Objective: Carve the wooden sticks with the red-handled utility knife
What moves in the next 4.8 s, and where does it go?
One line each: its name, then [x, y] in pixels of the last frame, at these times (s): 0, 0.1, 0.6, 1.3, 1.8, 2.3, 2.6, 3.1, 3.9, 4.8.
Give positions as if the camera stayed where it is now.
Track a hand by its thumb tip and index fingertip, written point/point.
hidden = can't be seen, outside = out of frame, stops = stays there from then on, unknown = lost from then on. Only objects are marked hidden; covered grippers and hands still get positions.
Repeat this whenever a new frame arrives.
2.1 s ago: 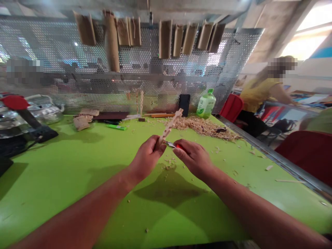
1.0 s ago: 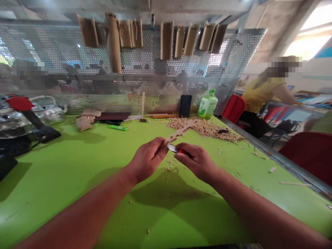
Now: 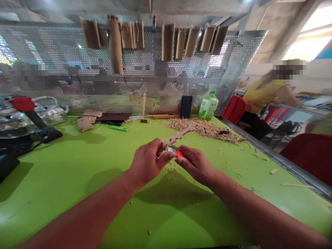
carved wooden stick: [174, 140] [174, 140] [174, 139] [172, 138] [171, 135] [168, 133] [169, 134] [170, 134] [170, 135] [163, 136]
left hand: [174, 152]/[160, 155] [175, 153]/[160, 155] [177, 156]/[160, 156] [176, 152]/[164, 156] [173, 150]/[165, 155] [174, 148]/[167, 154] [174, 150]/[166, 155] [176, 152]/[163, 156] [174, 150]/[166, 156] [172, 145]/[167, 154]
right hand: [175, 158]/[181, 162] [175, 158]/[182, 162] [174, 158]/[182, 163] [173, 157]/[182, 161] [173, 156]/[182, 159] [172, 155]/[182, 160] [173, 156]/[182, 163] [174, 157]/[185, 163] [173, 156]/[183, 162] [175, 151]/[184, 153]

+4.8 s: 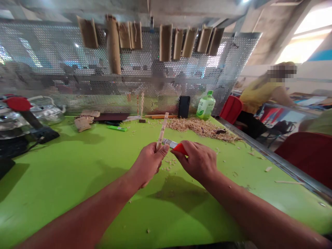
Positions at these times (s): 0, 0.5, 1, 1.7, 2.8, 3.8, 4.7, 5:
carved wooden stick: [161, 136] [164, 136] [166, 136] stops
left hand: [169, 145]/[165, 153] [167, 145]/[168, 150] [169, 147]/[165, 158] [169, 150]/[163, 159] [169, 149]/[163, 158] [167, 152]/[162, 160] [169, 149]/[164, 158] [169, 149]/[163, 159]
right hand: [173, 151]/[182, 152] [178, 146]/[177, 149] [176, 147]/[179, 151] [173, 150]/[179, 157] [174, 148]/[179, 155] [172, 150]/[178, 160] [175, 147]/[181, 156] [174, 149]/[180, 155]

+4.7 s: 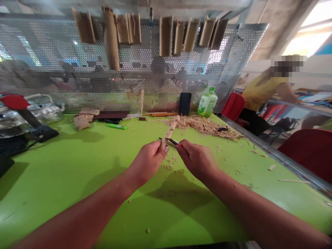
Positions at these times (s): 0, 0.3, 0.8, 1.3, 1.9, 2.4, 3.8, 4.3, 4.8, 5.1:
carved wooden stick: [169, 135] [168, 136] [169, 136] [167, 132] [162, 129] [162, 132] [157, 135] [157, 133] [156, 129] [154, 132]
red-handled utility knife: [180, 145] [179, 146] [177, 151] [183, 145] [182, 147] [180, 148] hidden hidden hidden [188, 138]
left hand: [170, 147]/[164, 156] [169, 147]/[163, 157] [169, 149]/[162, 158] [168, 144]/[167, 147] [164, 140]/[168, 135] [163, 139]/[168, 141] [159, 138]/[162, 139] [159, 137]/[162, 138] [154, 132]/[159, 135] [157, 133]/[158, 136]
right hand: [176, 146]/[182, 154] [174, 147]/[181, 153] [172, 148]/[178, 158] [176, 146]/[178, 150] [173, 149]/[177, 147] [173, 152]/[174, 150] unknown

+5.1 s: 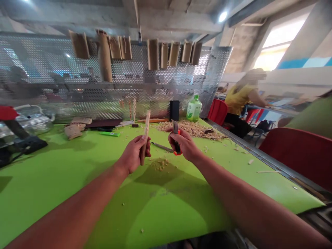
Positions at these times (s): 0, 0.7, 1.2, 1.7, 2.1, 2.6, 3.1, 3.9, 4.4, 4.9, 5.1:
carved wooden stick: [146, 136] [144, 136] [143, 136] [142, 134] [141, 135] [162, 148] [152, 130] [143, 132] [140, 137] [155, 152] [150, 140]
red-handled utility knife: [176, 140] [169, 152] [166, 155] [164, 154] [170, 147] [176, 142] [180, 137] [170, 147] [174, 145] [180, 137] [183, 134]
left hand: [148, 136]/[150, 140] [157, 141]/[151, 137] [156, 139]/[151, 138] [153, 137]/[150, 138] [148, 137]/[147, 135] [166, 153]/[164, 158] [152, 138]/[157, 139] [147, 133]/[148, 134] [158, 144]/[155, 137] [158, 153]/[162, 154] [154, 145]/[156, 145]
right hand: [171, 134]/[168, 132] [161, 140]/[163, 144] [156, 146]/[160, 149] [153, 151]/[159, 151] [160, 142]/[165, 143] [166, 136]/[170, 137] [172, 129]/[173, 131] [159, 141]/[164, 146] [164, 139]/[167, 140] [170, 137]/[173, 135] [175, 129]/[180, 128]

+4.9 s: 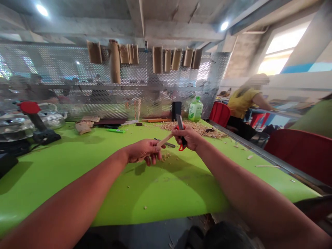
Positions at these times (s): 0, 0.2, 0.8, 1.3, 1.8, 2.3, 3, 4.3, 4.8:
carved wooden stick: [158, 145] [153, 135] [148, 131] [151, 131] [151, 132] [155, 132] [164, 136] [156, 135] [163, 137]
red-handled utility knife: [182, 131] [184, 131] [181, 132] [176, 128] [172, 132] [166, 139] [185, 125] [167, 139] [187, 125]
left hand: [161, 145]/[164, 147] [157, 139]/[159, 139] [152, 135]/[153, 130] [153, 138]/[155, 130] [155, 137]/[156, 134] [158, 140]/[157, 137] [166, 144]/[164, 140] [161, 141]/[158, 139] [167, 143]/[165, 143]
right hand: [172, 131]/[175, 130] [177, 126]/[182, 125] [176, 133]/[178, 128] [172, 129]/[174, 128] [167, 135]/[171, 134] [163, 139]/[167, 143] [181, 128]/[182, 130] [166, 139]/[168, 142] [182, 127]/[184, 130]

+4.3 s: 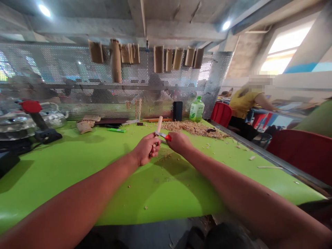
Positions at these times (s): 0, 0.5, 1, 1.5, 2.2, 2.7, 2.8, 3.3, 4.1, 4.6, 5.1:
carved wooden stick: [157, 134] [164, 137] [157, 135] [160, 135] [141, 125] [135, 124] [134, 124] [131, 122] [150, 130] [157, 134] [158, 136]
red-handled utility knife: [168, 138] [189, 125] [168, 139] [188, 126] [166, 144] [162, 143] [162, 144] [161, 139] [173, 135] [168, 137] [167, 137]
left hand: [162, 141]/[159, 139] [168, 143]/[166, 142] [162, 140]/[159, 138] [164, 142]/[164, 138] [153, 126]/[146, 126] [146, 126]/[141, 123] [146, 126]/[141, 123] [142, 125]/[137, 121] [152, 131]/[152, 129] [163, 138]/[160, 139] [163, 142]/[159, 141]
right hand: [167, 139]/[169, 142] [183, 127]/[185, 130] [168, 139]/[168, 142] [181, 128]/[183, 129] [159, 139]/[163, 143] [161, 144]/[158, 144] [162, 147]/[158, 144] [159, 140]/[164, 143] [166, 133]/[169, 134] [166, 137]/[169, 141] [168, 136]/[168, 138]

